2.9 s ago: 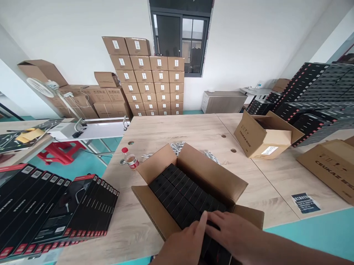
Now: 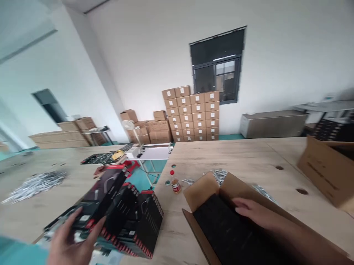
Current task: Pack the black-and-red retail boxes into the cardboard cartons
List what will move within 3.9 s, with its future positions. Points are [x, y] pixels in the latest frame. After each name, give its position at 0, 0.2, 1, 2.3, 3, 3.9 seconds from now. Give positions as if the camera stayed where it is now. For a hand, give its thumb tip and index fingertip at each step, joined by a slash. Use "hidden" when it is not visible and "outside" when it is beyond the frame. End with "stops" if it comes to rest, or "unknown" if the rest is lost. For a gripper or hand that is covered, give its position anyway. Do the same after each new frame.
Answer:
black-and-red retail box: hidden [150, 182] [223, 183] [225, 181] [222, 183] [220, 184]
right hand: [235, 207]/[230, 201] [236, 178]/[224, 174] [224, 176]/[219, 163] [228, 177]/[223, 163] [224, 176]/[220, 163] [222, 178]/[217, 165]

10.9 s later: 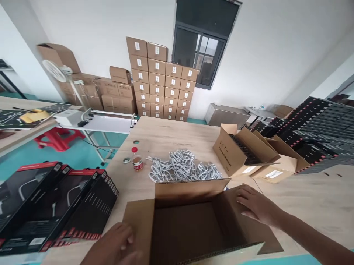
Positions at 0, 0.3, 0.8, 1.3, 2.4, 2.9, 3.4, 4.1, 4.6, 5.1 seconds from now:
open cardboard carton: [194, 225] [195, 224] [193, 228] [198, 231] [191, 221] [149, 249] [195, 221] stops
bunch of black-and-red retail boxes: [77, 202] [77, 202] [77, 202] [77, 202] [77, 202] [77, 202] [72, 225] [170, 203] [176, 245] [170, 252]
left hand: [136, 246]/[130, 250] outside/[166, 231] outside/[167, 219] outside/[166, 217] outside/[168, 221] outside outside/[38, 255] [164, 245]/[127, 206] [173, 262]/[174, 234] outside/[147, 246]
right hand: [240, 212]/[236, 206] [231, 212]/[225, 212] [195, 227]/[188, 206] outside/[212, 262] unknown

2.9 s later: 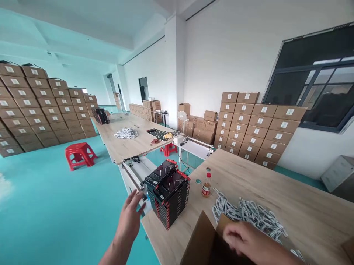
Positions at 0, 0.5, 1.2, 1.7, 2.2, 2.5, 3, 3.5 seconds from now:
open cardboard carton: [218, 244] outside outside outside outside outside outside hidden
bunch of black-and-red retail boxes: [171, 190] [174, 193] [240, 230] outside outside outside hidden hidden
left hand: [143, 190]/[142, 188] [162, 196]/[163, 196] [228, 262]/[205, 204] outside [205, 264]/[210, 250] [173, 214]/[171, 212] [141, 185]/[143, 181] [159, 172]/[164, 173]
right hand: [225, 235]/[227, 247] [184, 178]/[184, 180] [247, 225]/[235, 211] unknown

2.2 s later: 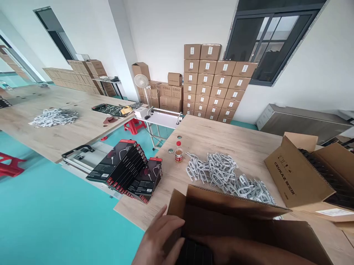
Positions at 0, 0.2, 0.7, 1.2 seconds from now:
bunch of black-and-red retail boxes: [115, 163] [115, 163] [115, 163] [112, 173]
left hand: [179, 238]/[182, 222] [137, 207]/[137, 203] [79, 193]/[84, 186] [98, 170]/[114, 166]

